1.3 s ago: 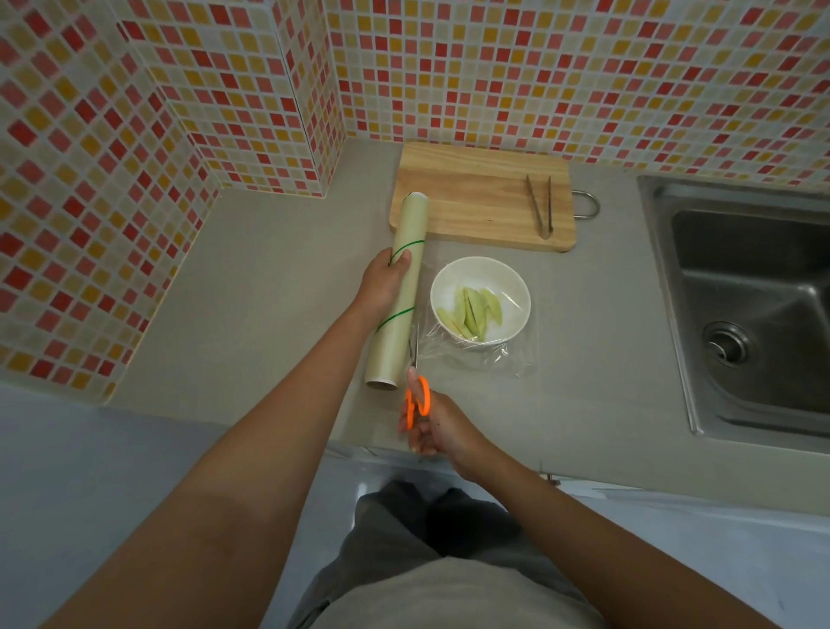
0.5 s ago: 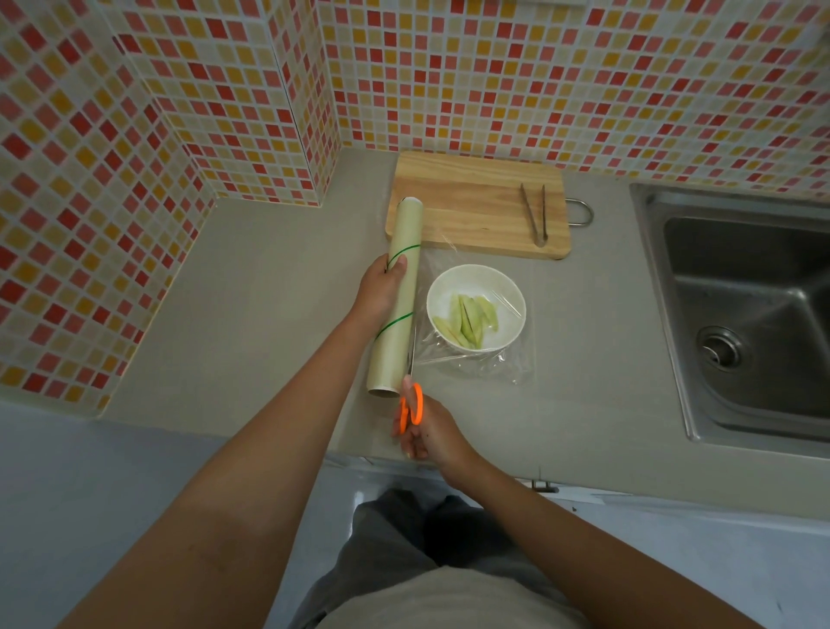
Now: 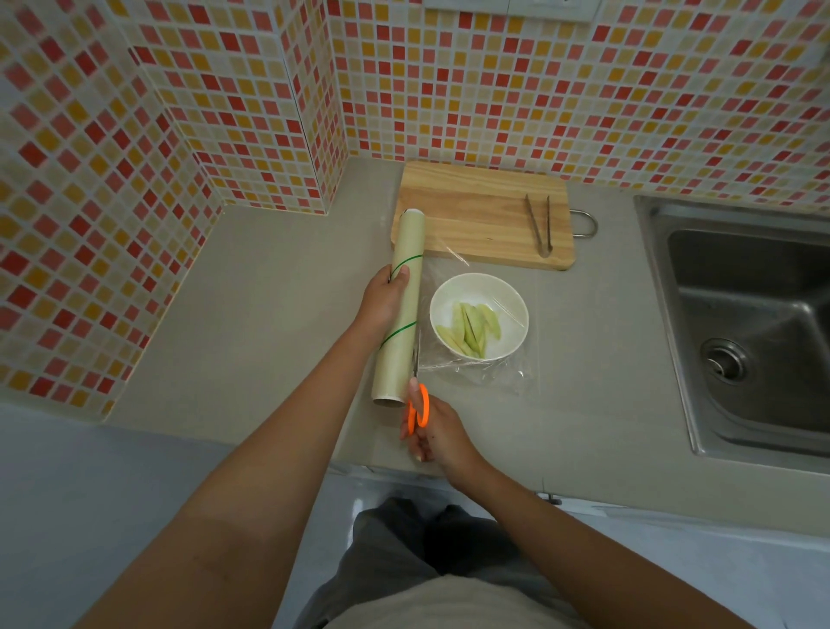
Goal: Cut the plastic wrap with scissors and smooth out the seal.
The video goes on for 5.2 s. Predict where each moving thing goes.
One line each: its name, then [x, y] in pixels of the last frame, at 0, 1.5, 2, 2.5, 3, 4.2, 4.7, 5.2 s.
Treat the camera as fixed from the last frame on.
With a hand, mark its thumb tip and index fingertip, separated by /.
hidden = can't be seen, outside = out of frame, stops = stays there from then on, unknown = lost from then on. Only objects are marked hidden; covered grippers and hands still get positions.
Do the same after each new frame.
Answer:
plastic wrap roll with green stripes: [402, 305] [406, 304] [406, 306] [407, 307] [407, 305] [403, 307] [368, 324] [370, 331]
orange-handled scissors: [418, 384] [428, 339] [429, 320] [433, 305] [437, 276] [469, 217] [561, 285] [555, 320]
left hand: [404, 268]/[411, 278] [408, 267]/[417, 280] [408, 268]/[418, 280] [409, 268]/[419, 279] [410, 267]/[421, 277] [406, 265]/[416, 270] [385, 290]/[365, 285] [388, 303]/[360, 284]
right hand: [407, 379]/[404, 423] [418, 328]/[417, 367] [418, 309]/[419, 353] [421, 295]/[420, 336] [424, 263]/[422, 312] [458, 215]/[450, 243] [555, 298]/[555, 323] [554, 332]/[558, 349]

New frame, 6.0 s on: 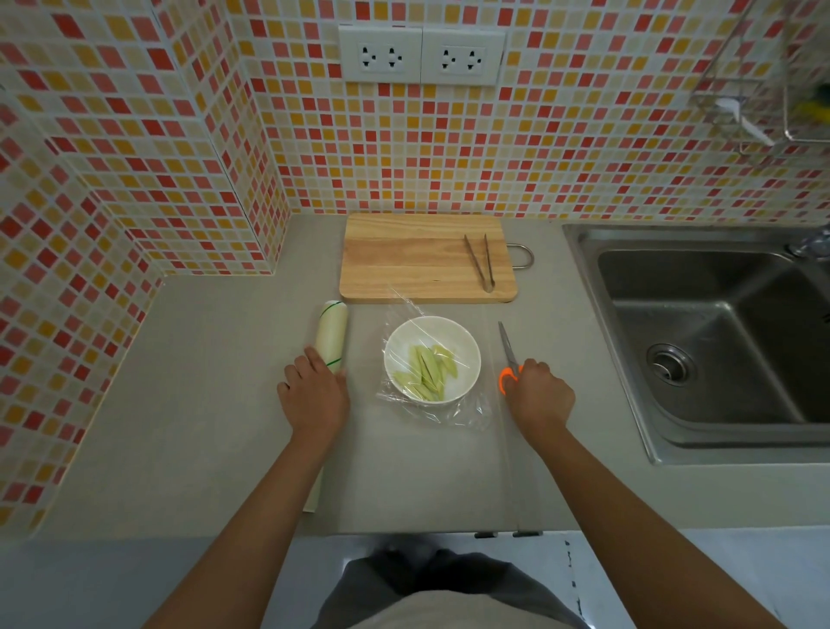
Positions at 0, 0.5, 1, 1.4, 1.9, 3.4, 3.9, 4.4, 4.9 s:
plastic wrap roll with green stripes: [320, 402] [316, 370] stops
left hand: [338, 373]/[303, 354] [352, 335]/[335, 326] [396, 324]/[398, 347] [392, 323]/[389, 348] [384, 328]/[379, 351] [399, 328]/[399, 307] [380, 347]/[377, 337] [417, 327]/[415, 342] [397, 328]/[407, 342]
right hand: [516, 373]/[529, 380] [508, 336]/[510, 342] [472, 323]/[459, 339] [466, 323]/[453, 324] [470, 331]/[453, 327] [483, 331]/[467, 320] [488, 312]/[468, 307] [500, 318]/[480, 318] [489, 339]/[473, 349]

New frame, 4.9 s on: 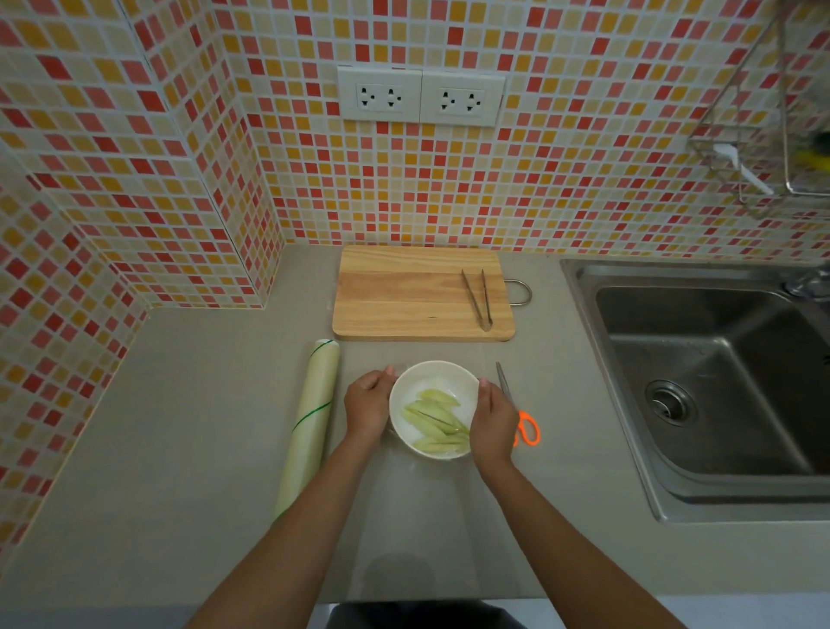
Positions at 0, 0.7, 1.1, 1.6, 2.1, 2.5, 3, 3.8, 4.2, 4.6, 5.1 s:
white bowl of green slices: [437, 410] [437, 410] [438, 411] [435, 411] [436, 412] [435, 414] [439, 412] [433, 418] [411, 424] stops
clear plastic wrap sheet: [436, 411] [435, 409] [436, 411] [432, 411] [435, 412] [432, 413] [439, 412] [433, 418] [413, 424] stops
left hand: [391, 370]/[401, 386] [376, 372]/[352, 367] [385, 381]/[369, 371] [381, 385]/[378, 407] [382, 399]/[363, 395] [375, 416]/[353, 391] [390, 363]/[395, 347] [387, 371]/[403, 368] [357, 386]/[378, 382] stops
right hand: [487, 384]/[469, 394] [483, 379]/[465, 389] [483, 379]/[468, 395] [479, 376]/[460, 389] [474, 371]/[454, 380] [469, 373]/[451, 377] [483, 372]/[460, 372] [497, 381]/[474, 405] [469, 383]/[458, 408] [466, 382]/[473, 393] [455, 381]/[469, 415]

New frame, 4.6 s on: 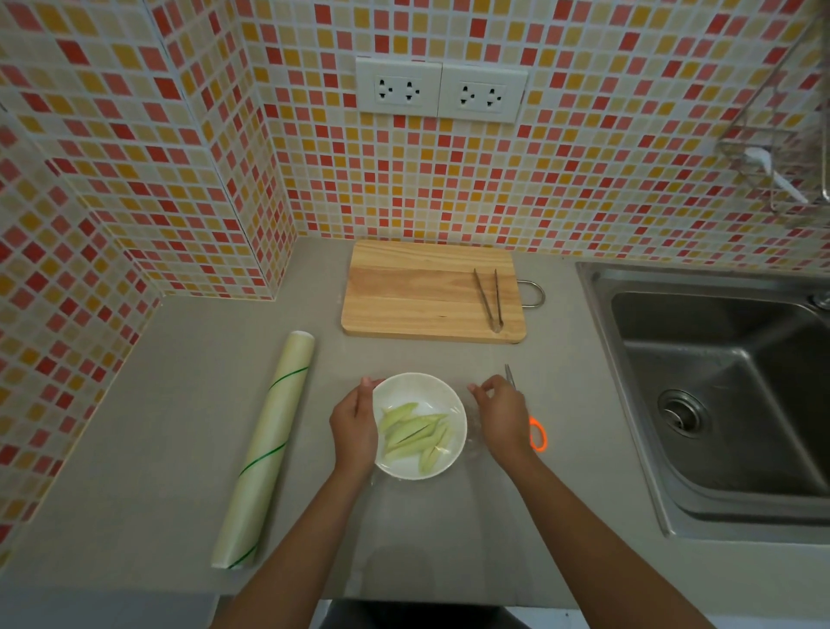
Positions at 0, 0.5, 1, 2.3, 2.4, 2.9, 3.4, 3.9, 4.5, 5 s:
white bowl of green slices: [416, 425] [417, 424] [419, 423] [423, 425] [425, 425] [426, 428] [429, 429] [427, 423] [431, 406] [431, 389]
clear plastic wrap sheet: [419, 425] [419, 425] [419, 423] [423, 425] [425, 425] [426, 428] [429, 429] [427, 423] [431, 406] [431, 389]
left hand: [363, 381]/[389, 384] [363, 381]/[387, 383] [363, 380]/[389, 383] [374, 380]/[403, 380] [374, 377]/[405, 379] [361, 370]/[376, 364] [381, 372]/[409, 374] [371, 396]/[389, 384] [389, 350]/[415, 354] [375, 378]/[394, 366]
right hand: [473, 384]/[480, 395] [463, 382]/[475, 418] [474, 380]/[481, 403] [452, 368]/[428, 375] [449, 370]/[427, 383] [455, 366]/[436, 371] [464, 378]/[435, 400] [455, 372]/[432, 380] [467, 364]/[430, 374] [479, 362]/[444, 364]

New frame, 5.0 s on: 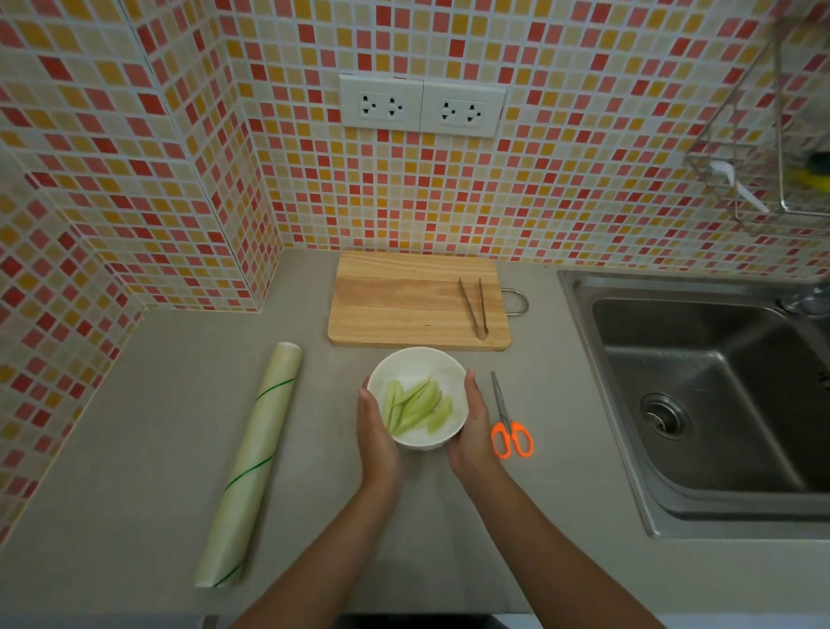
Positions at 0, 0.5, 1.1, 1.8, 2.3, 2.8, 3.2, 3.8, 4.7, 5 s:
left hand: [362, 387]/[381, 375] [370, 368]/[394, 375] [371, 371]/[406, 382] [375, 355]/[400, 365] [373, 368]/[398, 377] [363, 374]/[385, 374] [373, 357]/[402, 374] [346, 362]/[388, 361] [384, 361]/[407, 361] [384, 365]/[407, 366]
right hand: [465, 370]/[431, 373] [475, 369]/[434, 380] [469, 362]/[441, 370] [462, 363]/[438, 375] [482, 378]/[441, 376] [480, 376]/[442, 375] [470, 362]/[436, 370] [472, 365]/[438, 364] [458, 363]/[441, 371] [456, 367]/[444, 377]

